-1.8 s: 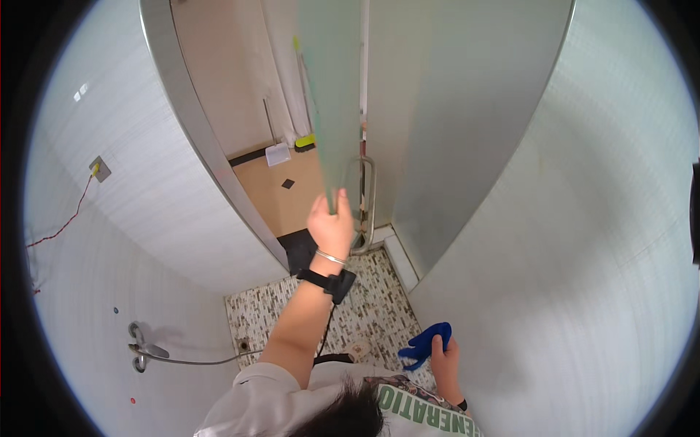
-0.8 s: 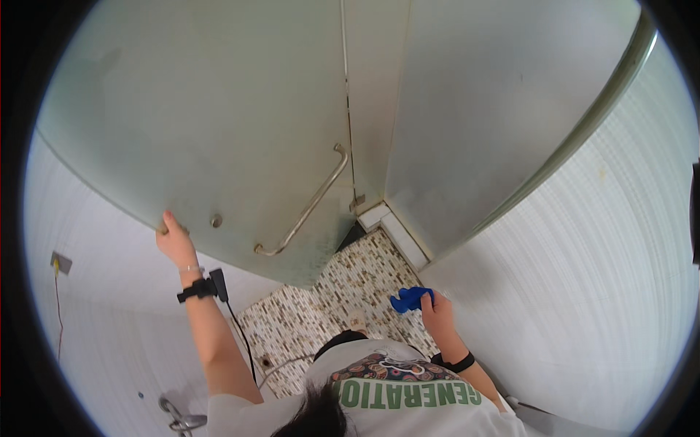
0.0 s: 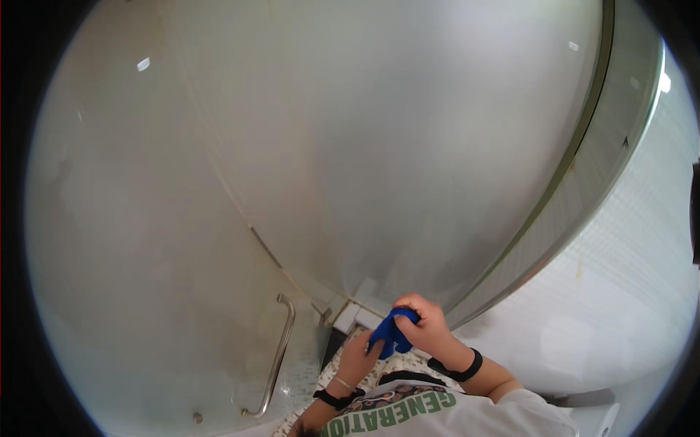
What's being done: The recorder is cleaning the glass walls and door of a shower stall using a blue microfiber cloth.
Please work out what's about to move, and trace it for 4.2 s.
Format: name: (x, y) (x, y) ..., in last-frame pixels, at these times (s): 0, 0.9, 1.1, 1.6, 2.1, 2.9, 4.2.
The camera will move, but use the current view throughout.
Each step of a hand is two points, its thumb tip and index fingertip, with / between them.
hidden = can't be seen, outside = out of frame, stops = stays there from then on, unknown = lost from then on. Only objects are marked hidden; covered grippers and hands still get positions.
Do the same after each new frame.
blue microfiber cloth: (393, 331) (453, 198) (454, 173) (420, 162) (482, 76) (580, 215) (619, 199)
left hand: (381, 342)/(374, 329) (401, 180)/(397, 173) (430, 193)/(425, 176) (401, 171)/(394, 149) (460, 95)/(442, 44) (562, 211)/(586, 168) (604, 213)/(617, 144)
right hand: (398, 316)/(396, 307) (475, 226)/(502, 207) (458, 187)/(481, 159) (442, 177)/(446, 150) (511, 107)/(538, 76) (536, 273)/(584, 275) (559, 270)/(608, 259)

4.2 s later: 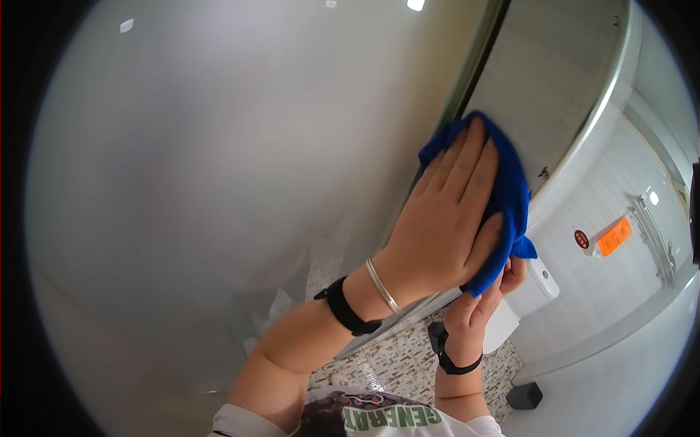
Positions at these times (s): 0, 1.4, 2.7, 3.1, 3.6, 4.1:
blue microfiber cloth: (498, 197) (416, 305) (442, 278) (390, 329) (399, 319) (389, 327)
left hand: (493, 224)/(486, 147) (411, 330)/(404, 298) (427, 306)/(418, 271) (380, 340)/(370, 315) (393, 331)/(373, 302) (388, 340)/(373, 310)
right hand: (467, 289)/(499, 241) (412, 329)/(436, 302) (428, 295)/(474, 267) (380, 339)/(405, 324) (393, 328)/(428, 319) (374, 353)/(389, 334)

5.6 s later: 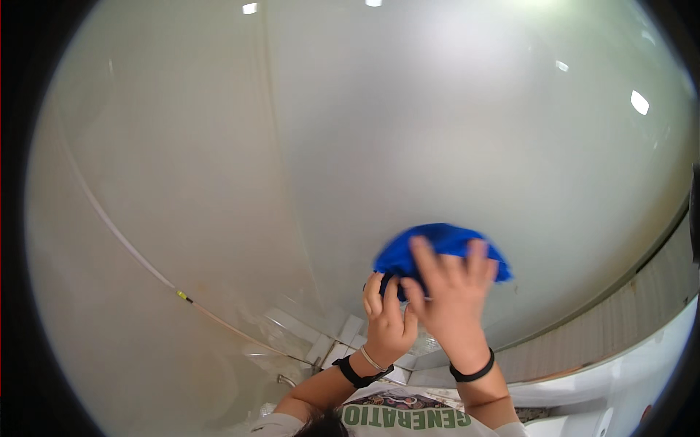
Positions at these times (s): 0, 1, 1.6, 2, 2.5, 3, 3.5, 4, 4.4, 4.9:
blue microfiber cloth: (437, 247) (391, 204) (393, 113) (495, 111) (533, 167) (593, 174) (409, 229) (385, 243) (379, 295) (437, 289)
left hand: (413, 303)/(394, 275) (369, 193)/(322, 157) (386, 108)/(342, 59) (469, 121)/(463, 53) (508, 182)/(511, 112) (566, 208)/(591, 147) (399, 223)/(353, 184) (360, 246)/(320, 216) (373, 292)/(335, 268) (435, 295)/(405, 259)
right hand: (416, 276)/(423, 242) (409, 246)/(409, 203) (406, 188)/(410, 129) (492, 174)/(526, 125) (555, 192)/(594, 150) (603, 200)/(643, 173) (423, 264)/(424, 232) (399, 271)/(400, 238) (389, 311)/(385, 295) (449, 301)/(478, 282)

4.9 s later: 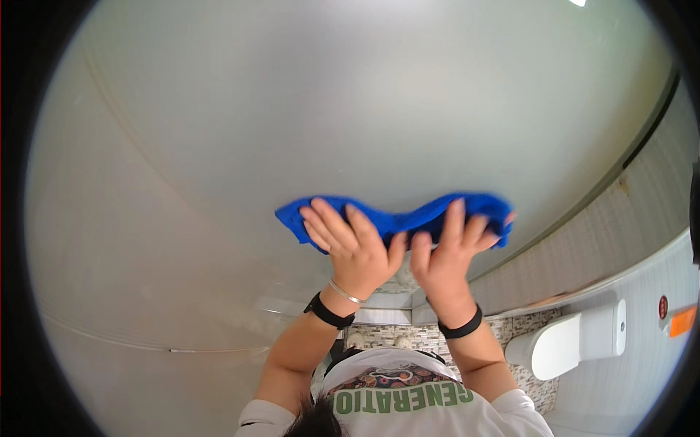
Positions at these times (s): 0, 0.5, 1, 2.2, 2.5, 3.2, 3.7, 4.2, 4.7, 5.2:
blue microfiber cloth: (395, 224) (421, 275) (463, 246) (334, 253) (318, 252) (349, 243) (377, 280) (328, 260) (361, 270) (385, 258)
left hand: (395, 230)/(343, 200) (416, 274)/(416, 256) (452, 256)/(458, 235) (316, 248)/(277, 240) (309, 247)/(269, 241) (342, 249)/(295, 238) (373, 285)/(339, 279) (332, 263)/(289, 254) (353, 266)/(327, 263) (385, 261)/(363, 252)
right hand: (414, 233)/(440, 203) (428, 274)/(453, 257) (458, 250)/(499, 238) (347, 275)/(340, 255) (328, 271)/(315, 253) (370, 255)/(377, 240) (388, 299)/(387, 281) (343, 276)/(341, 261) (368, 283)/(367, 270) (394, 265)/(415, 252)

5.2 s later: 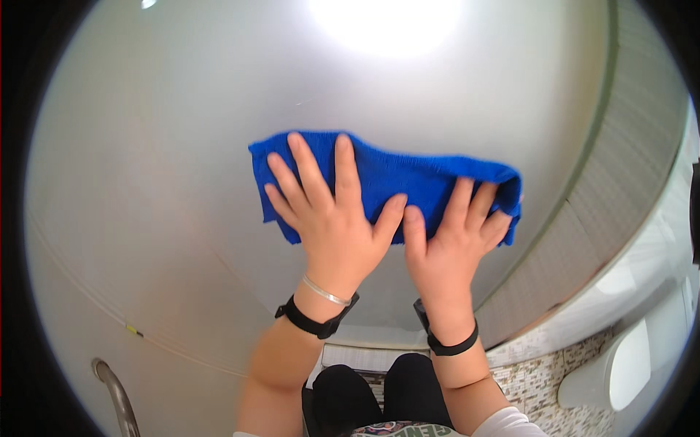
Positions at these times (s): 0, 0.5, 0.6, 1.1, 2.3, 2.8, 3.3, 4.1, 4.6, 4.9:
blue microfiber cloth: (387, 184) (446, 147) (464, 119) (426, 281) (311, 247) (313, 297) (298, 283) (337, 286) (355, 318) (376, 300)
left hand: (388, 203)/(335, 145) (430, 174)/(417, 108) (448, 150)/(444, 83) (411, 290)/(426, 274) (300, 242)/(261, 215) (304, 296)/(271, 281) (293, 277)/(254, 267) (336, 287)/(291, 276) (357, 321)/(323, 310) (373, 313)/(347, 294)
right hand: (408, 213)/(457, 174) (463, 154)/(532, 127) (480, 129)/(546, 107) (421, 282)/(458, 270) (331, 266)/(336, 242) (328, 310)/(317, 296) (312, 296)/(304, 282) (368, 293)/(378, 276) (369, 320)/(377, 303) (399, 297)/(444, 291)

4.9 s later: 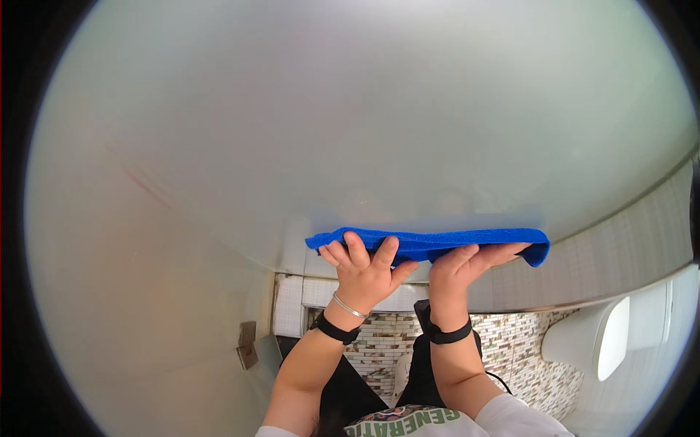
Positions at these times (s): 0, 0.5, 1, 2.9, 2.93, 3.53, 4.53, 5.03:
blue microfiber cloth: (427, 244) (417, 271) (391, 275) (313, 249) (313, 249) (334, 267) (337, 262) (402, 280)
left hand: (410, 261)/(384, 236) (406, 290)/(406, 270) (385, 286)/(362, 268) (303, 238)/(268, 243) (304, 238)/(271, 243) (345, 256)/(337, 254) (333, 256)/(311, 256) (395, 278)/(378, 269)
right hand: (469, 240)/(527, 232) (443, 269)/(467, 268) (409, 273)/(439, 270) (334, 275)/(314, 261) (332, 274)/(311, 261) (348, 282)/(343, 271) (355, 281)/(344, 273) (409, 293)/(405, 285)

